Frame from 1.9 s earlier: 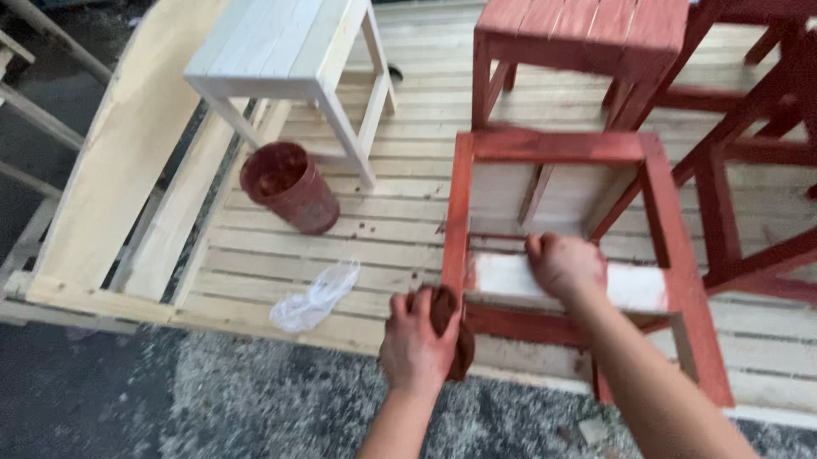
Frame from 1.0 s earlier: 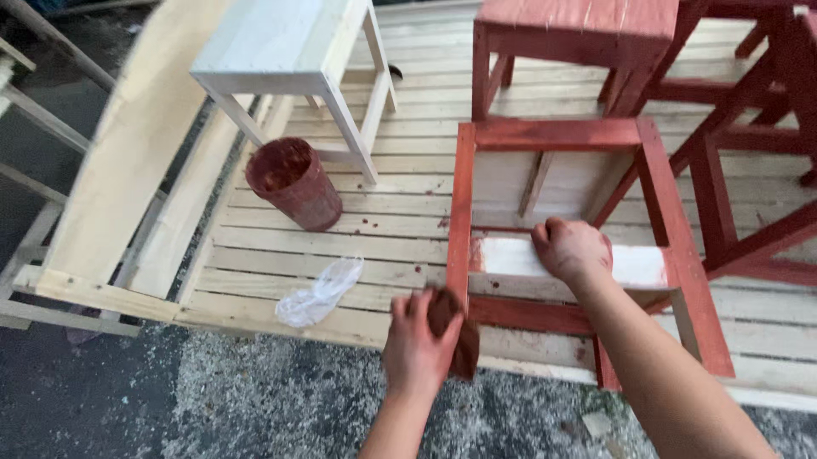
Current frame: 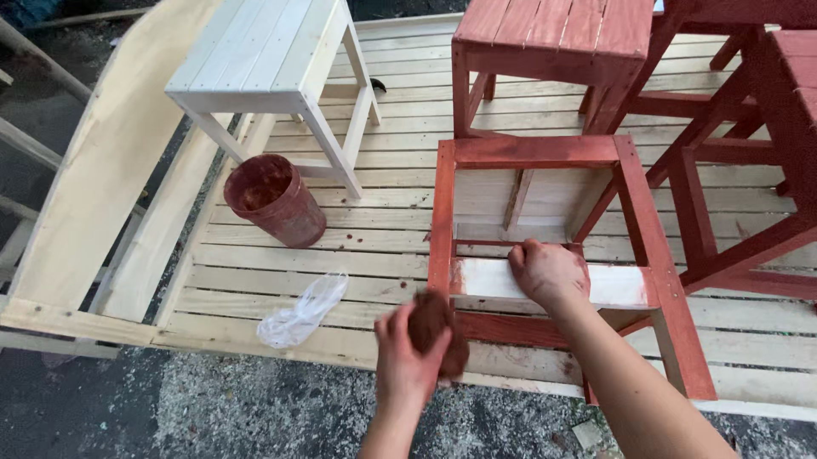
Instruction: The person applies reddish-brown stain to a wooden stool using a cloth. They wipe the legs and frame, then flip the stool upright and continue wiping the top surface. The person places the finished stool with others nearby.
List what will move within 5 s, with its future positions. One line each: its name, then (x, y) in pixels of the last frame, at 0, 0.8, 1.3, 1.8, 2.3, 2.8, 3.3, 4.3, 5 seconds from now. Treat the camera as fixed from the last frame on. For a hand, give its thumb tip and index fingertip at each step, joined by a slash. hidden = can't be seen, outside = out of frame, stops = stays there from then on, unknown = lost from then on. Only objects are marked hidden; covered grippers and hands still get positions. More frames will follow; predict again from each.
reddish-brown stained cloth: (437, 331) (448, 185) (445, 153) (443, 244) (436, 345) (470, 313) (535, 229) (480, 310) (461, 242)
left hand: (448, 333)/(412, 300) (456, 183)/(424, 168) (454, 152)/(424, 142) (450, 245)/(417, 229) (444, 351)/(405, 328) (478, 320)/(427, 279) (425, 213)/(425, 214) (401, 234)/(426, 254) (396, 232)/(422, 251)
right hand: (515, 247)/(524, 258) (514, 275)/(525, 288) (515, 274)/(528, 292) (516, 255)/(527, 264) (521, 247)/(530, 248) (490, 328)/(472, 311) (543, 241)/(538, 224) (461, 274)/(466, 281) (488, 170)/(475, 181)

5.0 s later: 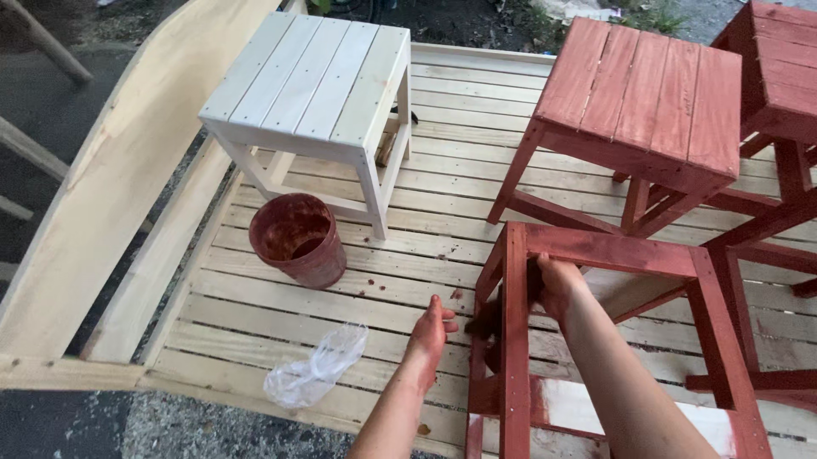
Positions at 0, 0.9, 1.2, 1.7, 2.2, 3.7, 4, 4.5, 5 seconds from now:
reddish-brown stained cloth: (500, 312) (519, 341) (517, 298) (503, 325) (535, 333) (530, 361) (594, 377) (516, 358) (615, 390)
left hand: (434, 295)/(455, 313) (435, 291)/(456, 310) (419, 289)/(441, 307) (419, 282)/(443, 300) (491, 305)/(496, 310) (471, 405)/(450, 379) (493, 413)/(465, 381) (500, 414)/(468, 379) (505, 410)/(476, 376)
right hand: (538, 243)/(520, 249) (522, 305)/(508, 317) (528, 252)/(516, 263) (524, 283)/(511, 295) (553, 301)/(532, 313) (524, 382)/(520, 343) (594, 402)/(576, 346) (505, 394)/(506, 371) (606, 395)/(620, 372)

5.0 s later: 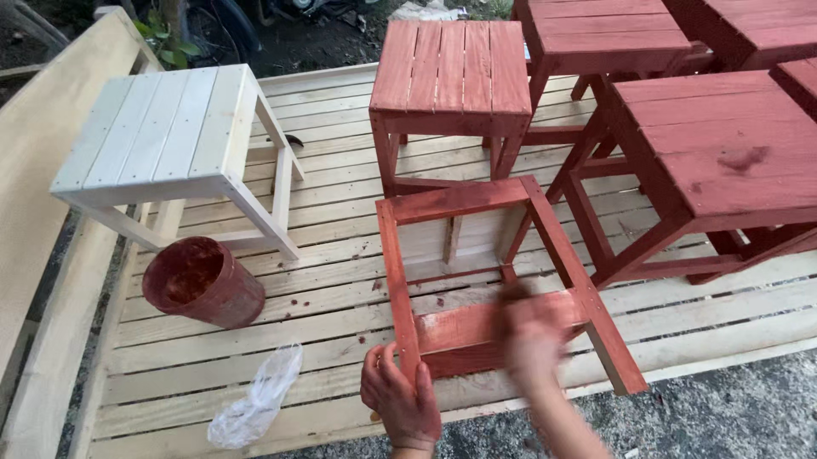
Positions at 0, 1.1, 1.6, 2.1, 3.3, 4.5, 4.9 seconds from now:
reddish-brown stained cloth: (517, 316) (528, 311) (419, 316) (454, 314) (456, 328) (445, 332) (541, 323)
right hand: (511, 324)/(516, 300) (525, 322)/(519, 297) (425, 346)/(416, 319) (444, 337)/(445, 322) (440, 352)/(442, 336) (451, 331)/(449, 317) (531, 304)/(532, 289)

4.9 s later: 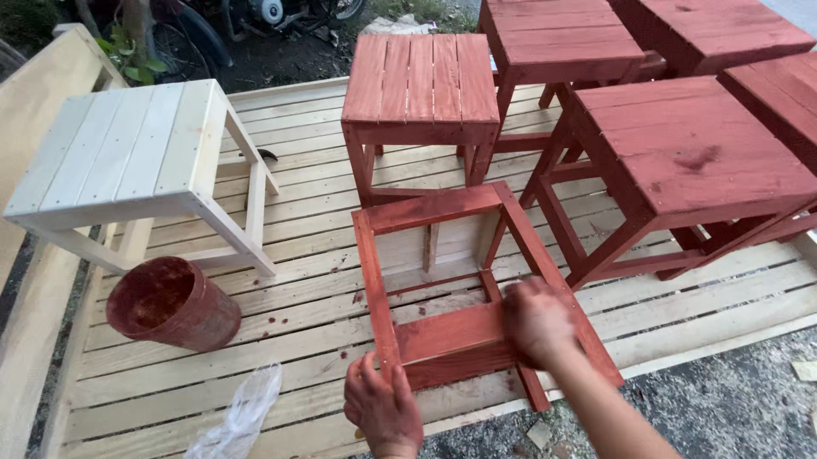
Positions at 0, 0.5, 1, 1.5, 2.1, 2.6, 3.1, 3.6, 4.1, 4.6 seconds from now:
reddish-brown stained cloth: (521, 325) (400, 326) (550, 320) (557, 333) (556, 319) (542, 323) (510, 324) (406, 322) (505, 324) (378, 343)
left hand: (401, 370)/(370, 355) (388, 367)/(364, 357) (397, 368)/(367, 355) (399, 370)/(371, 355) (403, 369)/(373, 354) (400, 370)/(371, 355) (386, 369)/(359, 356) (386, 366)/(362, 355) (385, 371)/(359, 358) (370, 369)/(350, 355)
right hand: (510, 307)/(511, 292) (383, 348)/(388, 340) (530, 302)/(542, 287) (539, 317)/(549, 310) (543, 294)/(546, 283) (527, 294)/(532, 288) (506, 312)/(500, 301) (396, 312)/(399, 294) (503, 319)/(518, 312) (368, 353)/(383, 339)

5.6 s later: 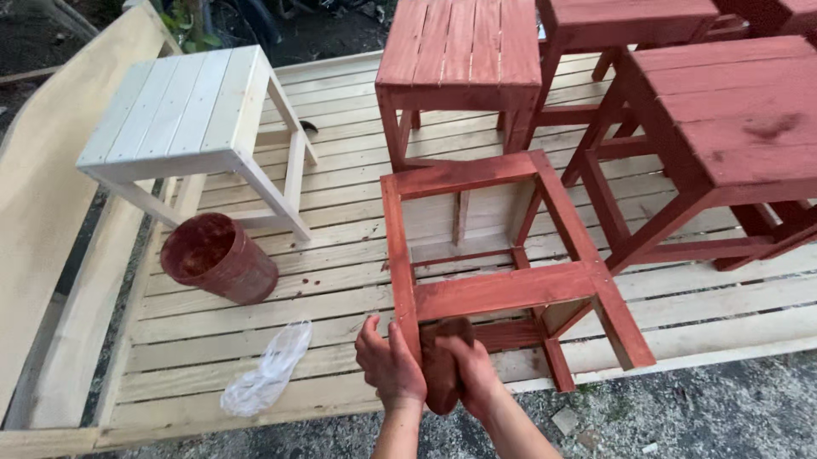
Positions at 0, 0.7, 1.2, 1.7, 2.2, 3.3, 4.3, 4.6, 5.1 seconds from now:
reddish-brown stained cloth: (443, 363) (437, 399) (441, 400) (435, 407) (442, 374) (466, 351) (555, 304) (522, 326) (545, 320)
left hand: (393, 328)/(375, 322) (390, 323)/(378, 314) (393, 323)/(385, 316) (393, 323)/(383, 317) (394, 322)/(381, 317) (401, 325)/(383, 318) (402, 325)/(385, 315) (406, 327)/(388, 312) (410, 327)/(389, 313)
right hand: (443, 342)/(434, 338) (435, 430)/(427, 351) (429, 420)/(425, 342) (430, 427)/(418, 353) (429, 334)/(418, 337) (464, 308)/(447, 320) (562, 273)/(544, 274) (539, 291)/(529, 290) (568, 276)/(558, 278)

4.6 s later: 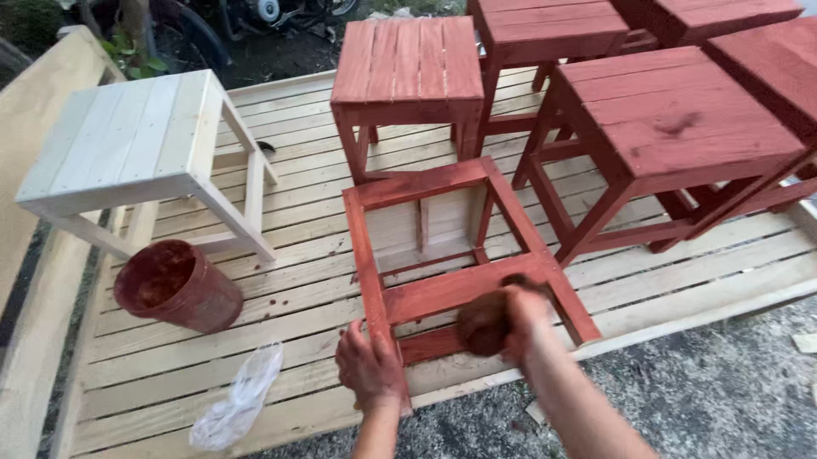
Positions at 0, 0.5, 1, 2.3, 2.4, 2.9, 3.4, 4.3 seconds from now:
reddish-brown stained cloth: (489, 321) (509, 314) (494, 360) (435, 346) (442, 334) (437, 365) (438, 374) (520, 359)
left hand: (379, 335)/(361, 323) (383, 335)/(361, 324) (395, 337)/(374, 327) (398, 333)/(377, 320) (400, 332)/(376, 317) (400, 332)/(376, 317) (404, 333)/(380, 319) (519, 348)/(501, 329)
right hand: (501, 286)/(492, 287) (526, 270)/(518, 273) (501, 315)/(493, 316) (425, 307)/(423, 316) (440, 298)/(435, 302) (410, 328)/(403, 329) (411, 337)/(399, 334) (522, 316)/(507, 315)

